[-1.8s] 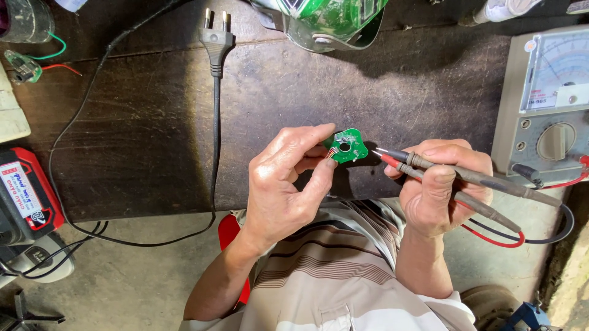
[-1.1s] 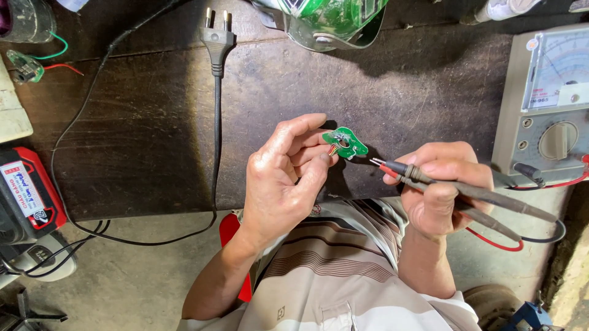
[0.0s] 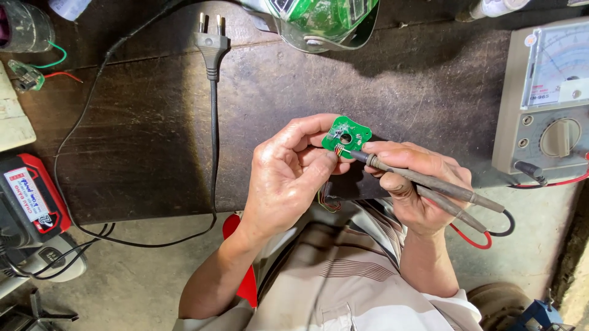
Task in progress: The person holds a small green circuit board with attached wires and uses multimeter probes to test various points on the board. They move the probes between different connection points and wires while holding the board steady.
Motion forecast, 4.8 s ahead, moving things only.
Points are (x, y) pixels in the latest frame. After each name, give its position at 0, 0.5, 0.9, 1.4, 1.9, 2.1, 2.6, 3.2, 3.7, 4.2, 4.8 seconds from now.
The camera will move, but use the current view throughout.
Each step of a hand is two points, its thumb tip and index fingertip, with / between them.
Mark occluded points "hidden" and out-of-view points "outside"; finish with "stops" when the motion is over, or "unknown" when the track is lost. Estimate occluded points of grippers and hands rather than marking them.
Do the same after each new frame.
small green circuit board with wires: (347, 138) (347, 140) (347, 142) (344, 144) (345, 143) (345, 144) (341, 146) (326, 145) (319, 152) (320, 159) (309, 164)
red multimeter probe: (437, 199) (437, 198) (441, 201) (441, 199) (441, 199) (441, 201) (438, 202) (442, 212) (451, 205) (450, 233) (402, 272)
black multimeter probe: (425, 180) (425, 180) (425, 179) (427, 181) (426, 181) (426, 184) (422, 184) (435, 199) (452, 188) (444, 216) (397, 259)
left hand: (334, 154)/(341, 124) (334, 155)/(342, 125) (342, 155)/(344, 133) (339, 156)/(340, 134) (340, 159)/(337, 137) (341, 158)/(336, 137) (339, 156)/(331, 143) (321, 150)/(317, 146) (308, 160)/(304, 142) (331, 189)/(327, 184) (339, 254)/(349, 227)
right hand: (386, 180)/(383, 155) (386, 180)/(383, 157) (389, 178)/(386, 159) (391, 181)/(387, 159) (393, 183)/(387, 161) (391, 185)/(388, 163) (386, 184)/(385, 160) (406, 203)/(404, 180) (421, 187)/(417, 171) (420, 216)/(409, 198) (344, 252)/(342, 240)

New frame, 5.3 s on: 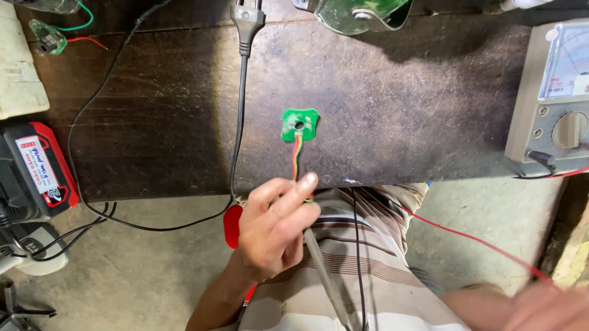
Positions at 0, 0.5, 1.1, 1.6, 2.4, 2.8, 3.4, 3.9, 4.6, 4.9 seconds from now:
small green circuit board with wires: (299, 125) (299, 125) (346, 151) (344, 148) (342, 145) (341, 146) (342, 146) (341, 146) (349, 144) (356, 150)
red multimeter probe: (432, 209) (439, 155) (458, 145) (444, 140) (437, 144) (435, 144) (435, 146) (434, 144) (444, 133) (440, 138)
black multimeter probe: (322, 271) (313, 162) (356, 213) (355, 206) (348, 200) (349, 199) (350, 200) (350, 199) (331, 255) (261, 279)
left hand: (298, 231)/(316, 207) (318, 149)/(271, 112) (338, 169)/(341, 174) (338, 160)/(330, 186) (338, 160)/(333, 177) (339, 166)/(335, 175) (340, 161)/(334, 176) (341, 161)/(332, 178) (344, 210)/(326, 203) (272, 273)/(284, 216)
right hand: (498, 239)/(501, 232) (387, 152)/(374, 144) (414, 143)/(399, 136) (396, 141)/(381, 138) (389, 143)/(374, 143) (385, 143)/(372, 144) (384, 145)/(372, 143) (383, 143)/(371, 143) (395, 136)/(383, 137) (410, 142)/(396, 142)

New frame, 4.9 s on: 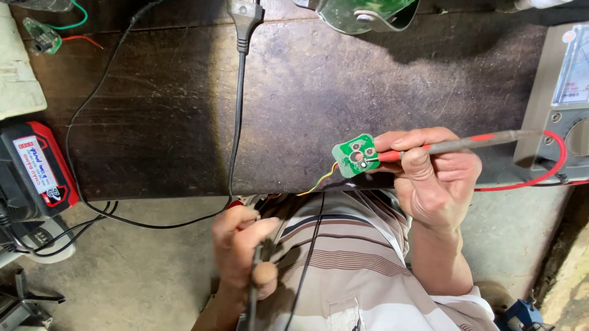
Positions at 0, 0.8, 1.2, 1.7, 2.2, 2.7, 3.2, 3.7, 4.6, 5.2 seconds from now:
small green circuit board with wires: (355, 155) (432, 90) (431, 88) (427, 88) (427, 88) (430, 88) (434, 85) (430, 101) (435, 197) (438, 97)
red multimeter probe: (444, 147) (512, 116) (511, 115) (498, 112) (491, 110) (500, 112) (514, 111) (511, 128) (522, 128) (531, 128)
black multimeter probe: (254, 285) (265, 267) (285, 235) (255, 230) (254, 223) (278, 202) (274, 181) (308, 225) (270, 223) (238, 222)
left hand: (264, 282)/(280, 219) (287, 237)/(277, 209) (320, 219)/(306, 184) (288, 215)/(277, 179) (285, 200)/(277, 164) (289, 163)/(291, 147) (307, 145)/(304, 128) (339, 200)/(337, 172) (366, 262)/(364, 247) (276, 201)/(272, 162)
right hand: (411, 150)/(397, 148) (490, 98)/(480, 97) (486, 96)/(479, 97) (483, 96)/(473, 95) (484, 97)/(472, 93) (487, 97)/(476, 95) (493, 94)/(483, 92) (481, 107)/(471, 116) (467, 201)/(457, 202) (493, 108)/(487, 102)

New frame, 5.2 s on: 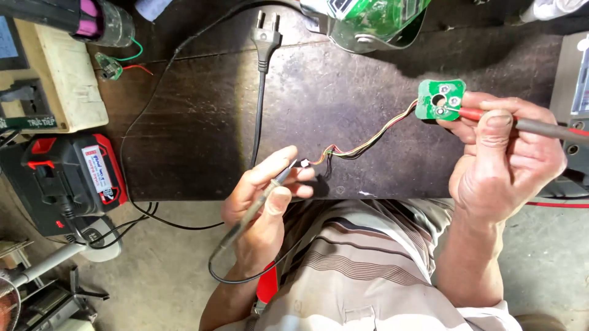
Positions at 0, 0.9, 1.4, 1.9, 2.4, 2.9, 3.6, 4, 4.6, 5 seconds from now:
red multimeter probe: (534, 127) (513, 122) (503, 120) (489, 116) (483, 114) stops
black multimeter probe: (253, 211) (299, 239) (296, 240) (295, 240) (295, 238) (294, 238) (299, 241) (295, 238) (297, 237) (303, 243)
left hand: (285, 193)/(285, 161) (331, 220)/(323, 193) (331, 220)/(328, 201) (332, 214)/(331, 198) (331, 212)/(330, 198) (331, 211)/(330, 198) (334, 208)/(331, 198) (333, 209)/(330, 198) (333, 207)/(329, 197) (337, 212)/(325, 204)
right hand: (493, 109)/(489, 103) (501, 110)/(489, 106) (499, 111)/(484, 103) (495, 113)/(480, 102) (494, 112)/(476, 99) (494, 114)/(477, 102) stops

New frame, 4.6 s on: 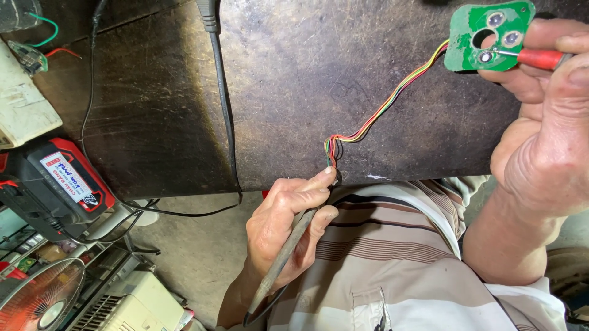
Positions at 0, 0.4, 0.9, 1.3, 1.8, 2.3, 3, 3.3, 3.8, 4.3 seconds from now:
small green circuit board with wires: (487, 38) (486, 38) (485, 36) (484, 38) (495, 35) (496, 36) (495, 33) (495, 33) (497, 34) (501, 27)
red multimeter probe: (554, 61) (551, 60) (556, 60) (554, 61) outside outside outside outside outside outside
black multimeter probe: (285, 253) (295, 258) (300, 256) (313, 255) (317, 253) (319, 248) (318, 246) (319, 245) (318, 248) (319, 252)
left hand: (329, 213)/(325, 196) (336, 213)/(320, 204) (336, 209)/(324, 204) (339, 202)/(328, 205) (343, 203)/(329, 206) (346, 210)/(332, 209) (345, 209)/(332, 208) (345, 209)/(330, 209) (344, 209)/(330, 209) (347, 214)/(332, 211)
right hand: (578, 63)/(558, 39) (576, 64)/(555, 37) (580, 60)/(552, 38) (575, 66)/(553, 43) outside/(572, 43) outside outside/(568, 30) outside/(573, 33) outside/(582, 37) (579, 37)/(550, 20)

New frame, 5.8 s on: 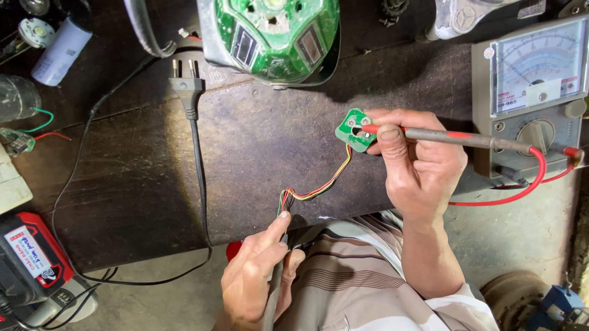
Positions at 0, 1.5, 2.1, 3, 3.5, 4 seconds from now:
red multimeter probe: (445, 137) (443, 148) (443, 148) (442, 145) (459, 143) (470, 139)
black multimeter probe: (274, 287) (331, 230) stops
left hand: (286, 243)/(283, 244) (344, 167)/(349, 138) stops
right hand: (386, 124)/(382, 119) (386, 128)/(384, 121) (385, 130)/(381, 124) (383, 127)/(382, 121) (403, 123)/(392, 121) (414, 123)/(407, 117)

